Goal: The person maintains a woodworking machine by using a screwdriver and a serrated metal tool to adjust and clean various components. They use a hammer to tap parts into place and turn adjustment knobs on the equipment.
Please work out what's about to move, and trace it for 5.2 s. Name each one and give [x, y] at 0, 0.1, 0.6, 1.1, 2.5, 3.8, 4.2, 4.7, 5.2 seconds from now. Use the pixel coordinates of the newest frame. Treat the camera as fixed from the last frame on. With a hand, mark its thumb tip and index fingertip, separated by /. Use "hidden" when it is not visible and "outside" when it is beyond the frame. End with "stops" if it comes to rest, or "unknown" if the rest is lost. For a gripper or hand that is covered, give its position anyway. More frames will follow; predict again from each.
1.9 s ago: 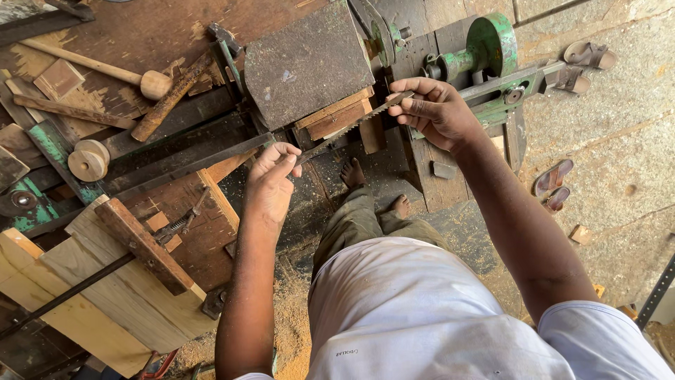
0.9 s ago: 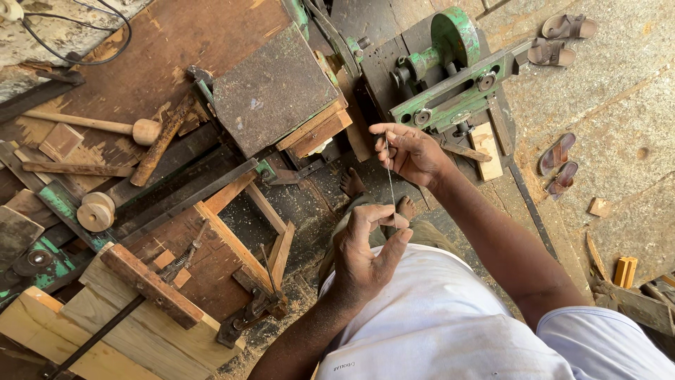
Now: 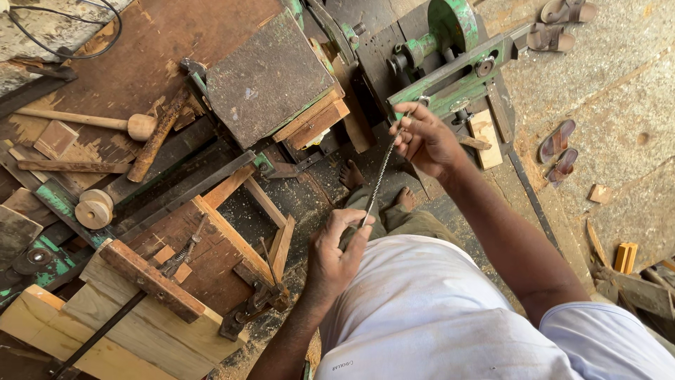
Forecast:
thin serrated saw blade: [383, 169] [381, 172] [387, 179] [403, 219] [245, 244] [213, 257] [196, 181] [234, 100] [228, 110]
metal-headed hammer with wooden handle: [162, 129] [162, 129] [162, 129] [162, 129] [162, 129] [134, 149] [204, 99] [313, 92] [275, 112]
left hand: [364, 226]/[362, 215] [358, 230]/[355, 215] [371, 217]/[372, 214] [395, 229]/[386, 231] [237, 277]/[243, 285] [214, 271]/[224, 278] [186, 219]/[192, 221] [216, 127]/[217, 143] [217, 125]/[219, 145]
right hand: [404, 120]/[398, 110] [411, 117]/[406, 104] [403, 154]/[397, 129] [411, 220]/[403, 202] [201, 222]/[202, 207] [105, 150]/[105, 142] [195, 135]/[184, 90] [298, 123]/[294, 86] [270, 134]/[257, 95]

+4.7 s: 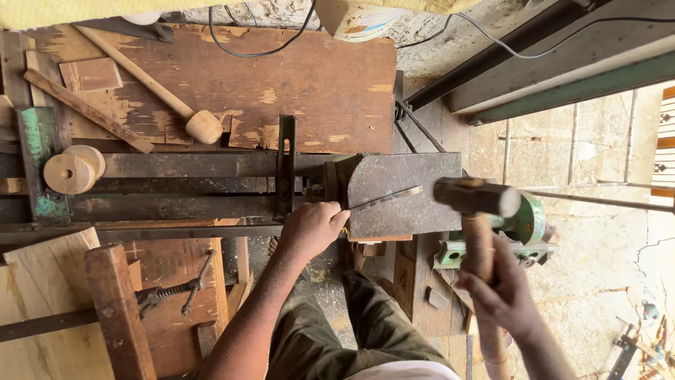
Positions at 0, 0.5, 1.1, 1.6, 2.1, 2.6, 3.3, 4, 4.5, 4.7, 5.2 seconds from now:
thin serrated saw blade: [380, 201] [367, 205] [368, 204] [370, 204] [374, 202] [368, 202] [368, 206] [380, 205] [373, 203] [340, 210] [337, 226]
metal-headed hammer with wooden handle: [480, 253] [419, 239] [424, 248] [419, 237] [425, 247] [409, 245] [409, 243] [429, 246] [444, 245] [439, 245] [421, 248]
left hand: [346, 212]/[331, 223] [346, 211]/[331, 227] [348, 210]/[330, 228] [352, 210]/[338, 225] [354, 210]/[341, 222] [354, 208]/[339, 224] [354, 209]/[341, 223] [354, 211]/[341, 225] [341, 216]/[326, 232] [308, 243]/[307, 264] [333, 270]/[349, 282]
right hand: [462, 278]/[468, 239] [411, 260]/[419, 219] [410, 256]/[424, 215] [414, 261]/[427, 220] [412, 260]/[427, 219] [407, 264]/[412, 219] [404, 260]/[415, 219] [416, 261]/[431, 216] [431, 257]/[438, 210] [430, 242]/[415, 215] [417, 237]/[436, 247]

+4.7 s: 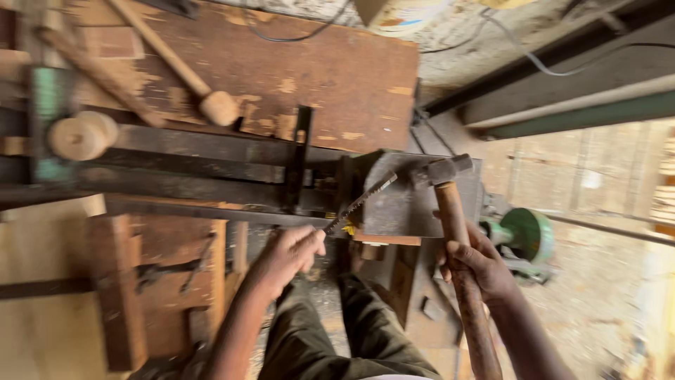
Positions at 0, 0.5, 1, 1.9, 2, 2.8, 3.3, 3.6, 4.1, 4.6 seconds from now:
thin serrated saw blade: [359, 203] [359, 216] [463, 257] [541, 311] [548, 311] [548, 311] [531, 296] [500, 272] [443, 250] [398, 204]
metal-headed hammer with wooden handle: [459, 248] [437, 251] [460, 270] stops
left hand: [323, 232]/[319, 254] [350, 261]/[365, 275] [451, 291]/[467, 313] [587, 332]/[605, 344] [597, 334]/[617, 348] [603, 337]/[620, 352] [502, 342]/[507, 353] [452, 319]/[455, 334] [389, 277]/[388, 289] [349, 236]/[348, 246]
right hand: [450, 245]/[435, 217] [433, 239]/[451, 253] [487, 207]/[477, 180] [537, 231]/[529, 221] [538, 230]/[529, 220] [536, 225]/[528, 217] [580, 229]/[584, 218] [574, 225]/[561, 219] [502, 227]/[492, 219] [448, 252]/[451, 221]

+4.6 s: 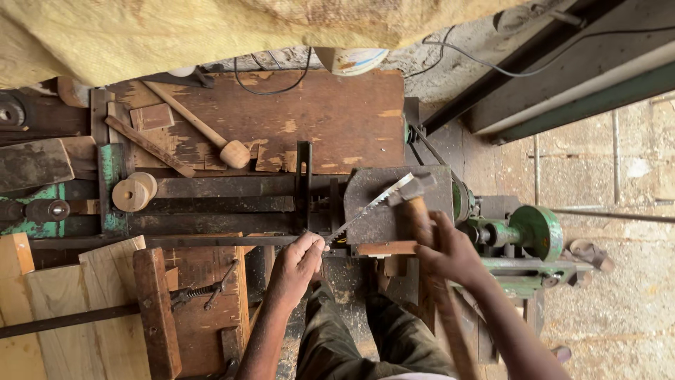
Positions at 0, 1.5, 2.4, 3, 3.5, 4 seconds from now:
thin serrated saw blade: [364, 211] [373, 204] [370, 206] [367, 208] [376, 205] [376, 203]
metal-headed hammer with wooden handle: [432, 264] [406, 227] [402, 234] [399, 233] [412, 229] [412, 224]
left hand: [323, 242]/[326, 252] [344, 217]/[338, 225] stops
right hand: [422, 250]/[425, 222] [404, 237]/[410, 202] [396, 238]/[404, 204] [396, 244]/[402, 207] [407, 236]/[416, 201] [410, 232]/[417, 195]

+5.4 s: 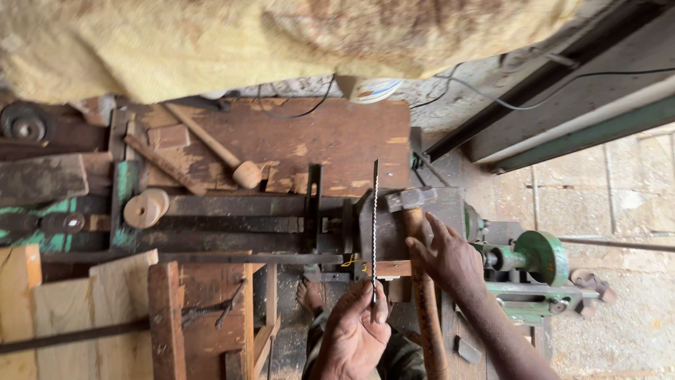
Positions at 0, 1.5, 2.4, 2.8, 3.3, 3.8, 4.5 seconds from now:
thin serrated saw blade: [374, 232] [514, 270] [515, 271] [514, 276] [503, 279] [491, 284] [494, 281]
metal-headed hammer with wooden handle: [421, 269] [456, 271] stops
left hand: [366, 291]/[374, 288] [530, 291]/[545, 300] [534, 286]/[550, 295] [533, 291]/[549, 302] [507, 298]/[518, 311] [472, 306]/[482, 316] [472, 313]/[477, 330]
right hand: [412, 244]/[431, 214] [511, 224]/[503, 214] [507, 223]/[500, 215] [506, 226]/[499, 219] [518, 228]/[517, 217] [531, 235]/[530, 222] [532, 237]/[532, 223]

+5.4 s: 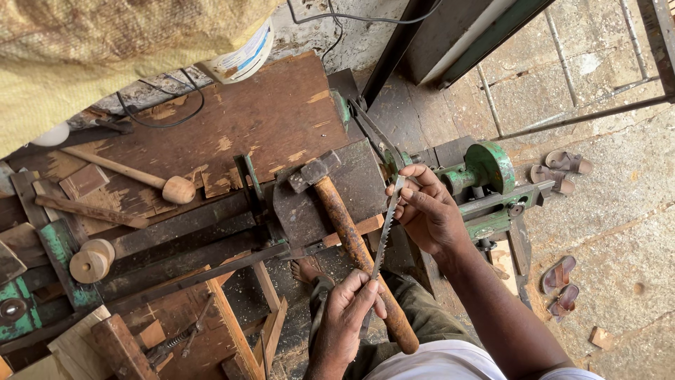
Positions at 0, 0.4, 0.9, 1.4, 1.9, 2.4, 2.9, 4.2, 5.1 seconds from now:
thin serrated saw blade: [384, 241] [368, 245] [296, 220] [279, 212] [286, 198] [282, 208] [282, 208] [257, 227] [188, 328]
metal-headed hammer with wooden handle: [356, 248] [356, 248] [340, 247] [352, 239] [339, 230] [308, 238] [310, 239] [306, 249] [191, 202]
left hand: [374, 281]/[382, 294] [357, 284]/[367, 296] [286, 272]/[296, 282] [265, 247]/[271, 256] [267, 231]/[269, 242] [269, 231]/[272, 242] [269, 230]/[271, 241] [245, 262]/[252, 273] [193, 365]/[208, 360]
right hand: [408, 190]/[404, 172] [392, 198]/[390, 179] [342, 261]/[343, 253] [351, 257]/[353, 236] [347, 247]/[354, 228] [327, 247]/[326, 217] [330, 245]/[327, 216] [325, 263]/[323, 230] [201, 197]/[193, 190]

